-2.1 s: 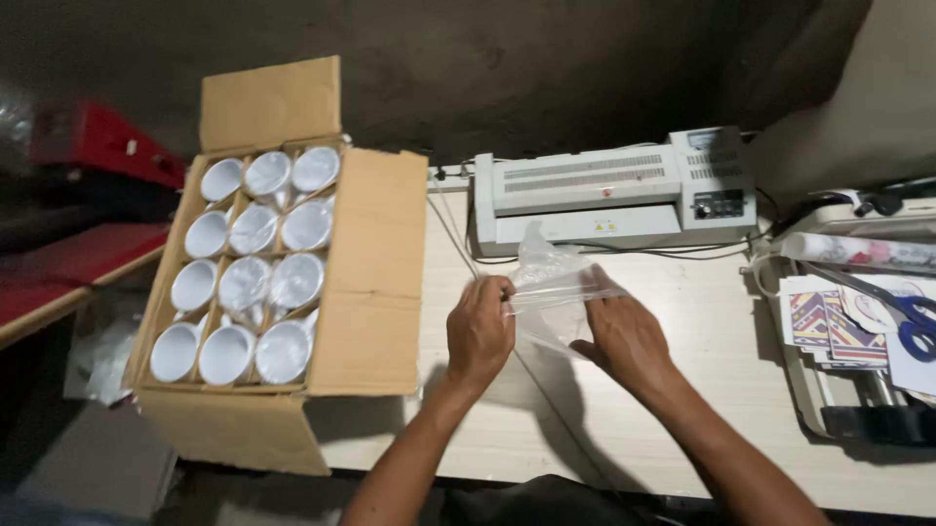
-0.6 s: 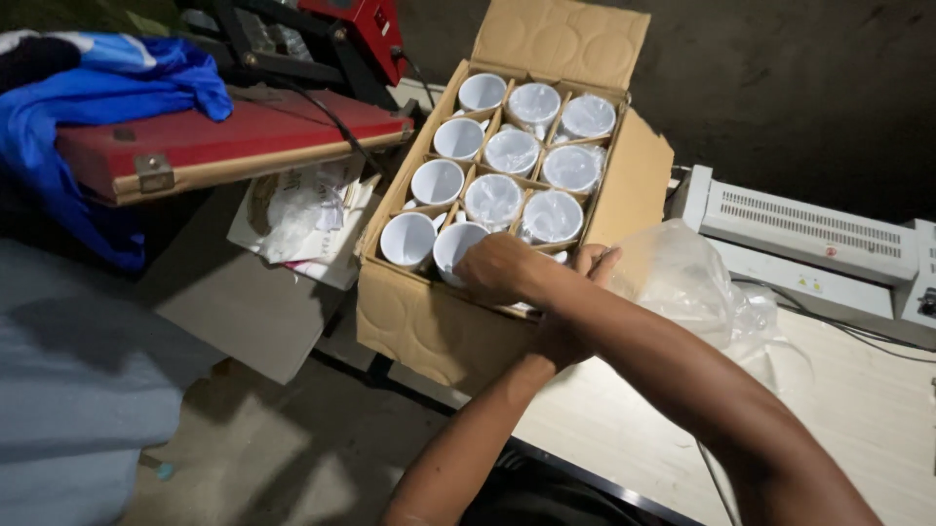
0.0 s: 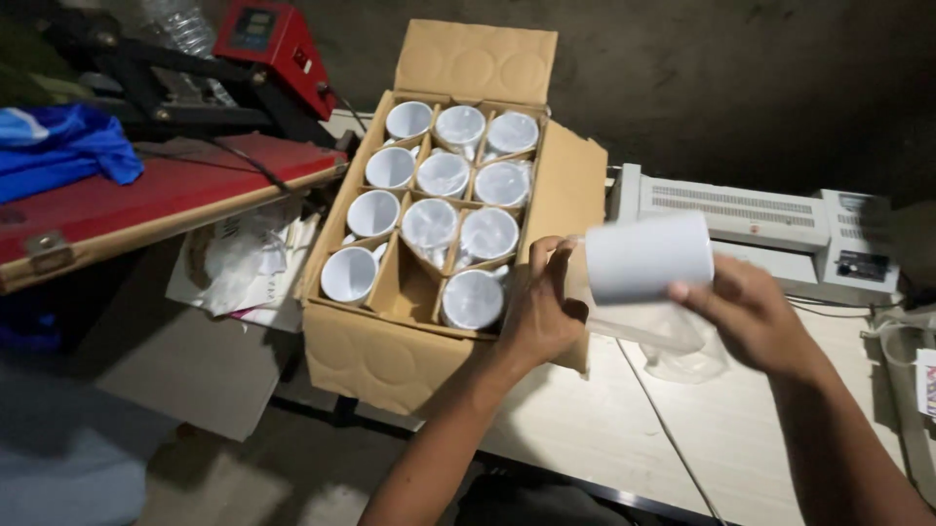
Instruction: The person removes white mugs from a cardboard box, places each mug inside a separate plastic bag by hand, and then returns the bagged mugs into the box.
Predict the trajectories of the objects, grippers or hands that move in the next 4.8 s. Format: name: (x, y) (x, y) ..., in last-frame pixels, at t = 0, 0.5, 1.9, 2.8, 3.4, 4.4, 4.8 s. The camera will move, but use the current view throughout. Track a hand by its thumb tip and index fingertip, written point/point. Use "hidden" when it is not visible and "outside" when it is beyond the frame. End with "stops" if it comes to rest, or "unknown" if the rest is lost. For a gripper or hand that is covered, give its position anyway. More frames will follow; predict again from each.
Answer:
white mug: (648, 259) (702, 363) (795, 253) (704, 317) (702, 344) (713, 346) (700, 365)
clear plastic bag: (629, 300) (674, 305) (760, 276) (734, 342) (731, 363) (712, 340) (702, 363)
left hand: (571, 297)/(572, 235) (615, 301)/(658, 252) (668, 344)/(685, 329) (669, 269)/(701, 295) (653, 303)/(697, 317) (678, 318)/(715, 325) (657, 319)/(702, 338)
right hand: (682, 292)/(660, 283) (729, 422)/(722, 408) (764, 299)/(790, 265) (730, 389)/(722, 384) (749, 319)/(732, 283) (701, 383)/(712, 304) (712, 344)/(719, 329)

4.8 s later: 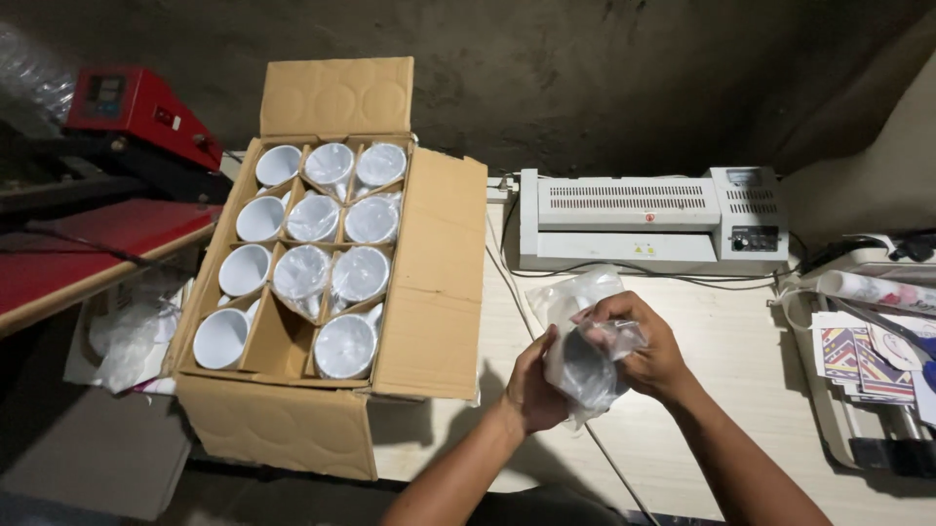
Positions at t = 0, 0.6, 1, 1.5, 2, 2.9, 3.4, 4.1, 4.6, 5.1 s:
white mug: (585, 367) (482, 342) (350, 321) (275, 322) (282, 335) stops
white mug: (221, 338) (221, 338) (221, 338) (221, 338) (222, 324) (356, 292) (637, 367) (709, 302) (685, 301) (704, 282)
clear plastic bag: (591, 362) (478, 336) (349, 325) (281, 333) stops
clear plastic bag: hidden hidden hidden hidden hidden (599, 302) (599, 302) (599, 302) (601, 305) (620, 302)
left hand: (550, 324)/(598, 334) (435, 325)/(473, 302) (292, 319)/(338, 295) (241, 311)/(242, 302) (251, 346)/(259, 345) (368, 363)/(362, 354) (626, 410)/(621, 405) (600, 347)/(616, 331) (608, 344)/(609, 320) (608, 319)/(616, 297)
right hand: (590, 345)/(599, 328) (495, 405)/(496, 356) (351, 357)/(337, 278) (250, 322)/(269, 271) (283, 348)/(284, 303) (511, 322)/(505, 310) (658, 380)/(656, 376) (703, 332)/(704, 349) (685, 334)/(687, 346) (601, 316)/(594, 307)

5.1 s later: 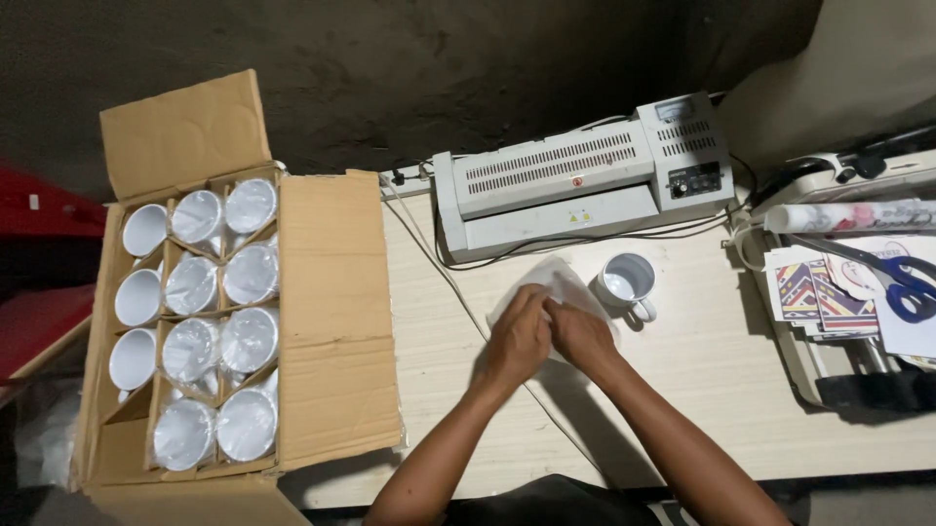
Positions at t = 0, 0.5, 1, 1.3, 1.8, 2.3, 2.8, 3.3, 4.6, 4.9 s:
clear plastic bag: (556, 292) (564, 316) (551, 317) (550, 303) (565, 311) (571, 305) (555, 311) (574, 327) (548, 289) (558, 295)
left hand: (542, 318)/(547, 291) (562, 363)/(544, 297) (536, 348)/(535, 294) (533, 329)/(507, 277) (535, 311)/(543, 289) (535, 317)/(535, 297) (483, 276)/(491, 271) (577, 297)/(573, 298) (481, 280)/(496, 242) (502, 310)/(514, 261)
right hand: (541, 309)/(533, 300) (561, 335)/(551, 314) (559, 352)/(559, 347) (590, 301)/(594, 297) (579, 310)/(573, 286) (594, 307)/(605, 280) (614, 316)/(606, 315) (578, 311)/(571, 272) (589, 358)/(611, 334) (622, 280)/(624, 227)

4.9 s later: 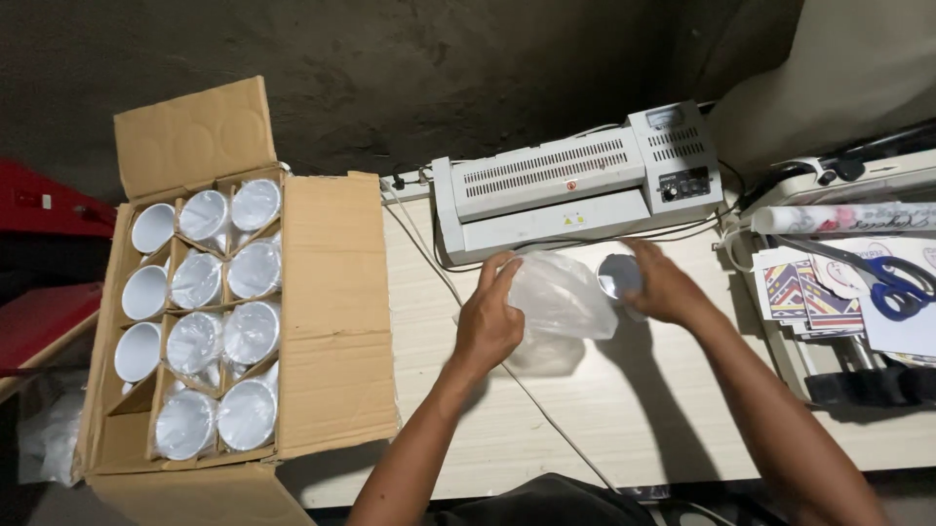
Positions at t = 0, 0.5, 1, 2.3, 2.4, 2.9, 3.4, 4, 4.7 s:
white mug: (620, 278) (662, 255) (591, 299) (624, 281) (609, 294) (586, 296) (556, 327) (556, 321) (565, 348)
clear plastic bag: (560, 295) (568, 303) (560, 305) (634, 290) (619, 298) (603, 306) (589, 339) (570, 315) (564, 339)
left hand: (506, 309)/(518, 261) (526, 314)/(538, 262) (547, 322)/(558, 259) (521, 272)/(531, 253) (527, 261)/(550, 248) (555, 298)/(548, 255) (508, 290)/(554, 290) (513, 300)/(557, 294) (534, 311)/(582, 308)
right hand: (622, 284)/(624, 232) (656, 264)/(692, 231) (596, 343)/(618, 288) (649, 319)/(637, 247) (639, 328)/(630, 256) (580, 315)/(612, 266) (580, 310)/(591, 239) (580, 367)/(575, 354) (575, 333)/(569, 317)

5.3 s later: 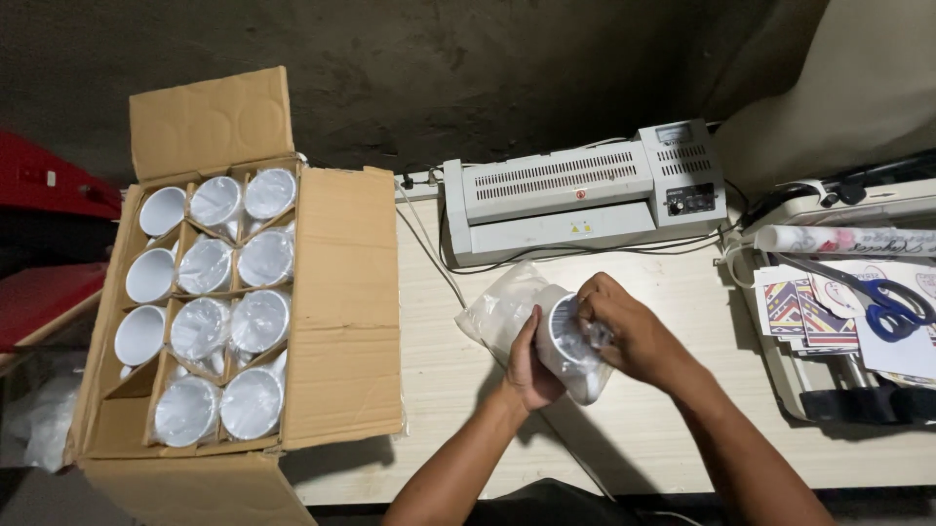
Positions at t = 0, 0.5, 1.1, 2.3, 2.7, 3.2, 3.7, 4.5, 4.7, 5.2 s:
white mug: (572, 335) (547, 321) (358, 347) (105, 417) (144, 413) stops
clear plastic bag: (576, 343) (545, 328) (359, 349) (105, 417) (144, 413) stops
clear plastic bag: (502, 304) (502, 304) (502, 304) (502, 304) (502, 304) (502, 304) (539, 312) (577, 302) (561, 310) (515, 278)
left hand: (534, 306)/(584, 313) (485, 302)/(534, 292) (333, 374)/(316, 319) (16, 436)/(57, 403) (87, 386)/(90, 374) (462, 411)/(464, 389) (519, 342)/(517, 311) (542, 327)/(511, 277) (548, 301)/(546, 289) (435, 262)/(441, 269)
right hand: (571, 358)/(583, 325) (573, 354)/(589, 312) (362, 397)/(344, 299) (131, 446)/(64, 413) (164, 420)/(115, 404) (581, 290)/(577, 292) (557, 336)/(552, 328) (619, 299)/(619, 283) (598, 301)/(598, 284) (584, 273)/(576, 284)

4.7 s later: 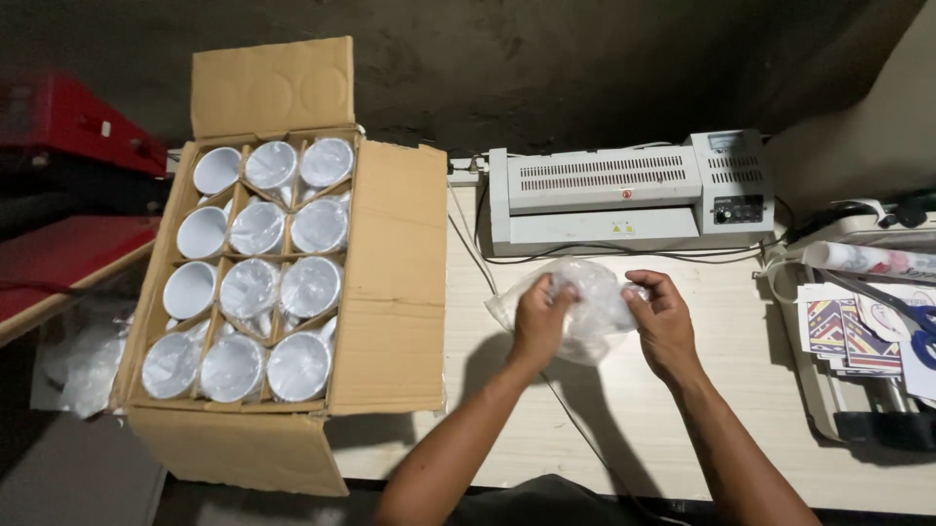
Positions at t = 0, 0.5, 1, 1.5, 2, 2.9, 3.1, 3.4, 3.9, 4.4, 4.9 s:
white mug: (190, 289) (190, 289) (190, 289) (190, 289) (190, 289) (205, 273) (211, 272) (226, 264) (128, 228) (392, 295) (535, 275)
clear plastic bag: (588, 302) (546, 266) (528, 284) (503, 280) (377, 267) (328, 262) (307, 272) (309, 281) (324, 301) (349, 263) (552, 290)
left hand: (578, 291)/(576, 279) (472, 240)/(476, 248) (510, 271)/(509, 270) (440, 266)/(428, 253) (295, 298)/(295, 267) (278, 343)/(252, 308) (258, 353)/(220, 318) (263, 352)/(228, 323) (248, 356)/(218, 312) (297, 339)/(262, 265) (569, 444)/(608, 448)
right hand: (629, 296)/(630, 279) (620, 265)/(610, 276) (529, 303)/(540, 265) (518, 340)/(534, 317) (400, 333)/(373, 239) (213, 289)/(229, 275) (214, 302)/(232, 289) (224, 298)/(244, 286) (153, 187)/(161, 189) (407, 334)/(403, 285) (572, 317)/(568, 300)

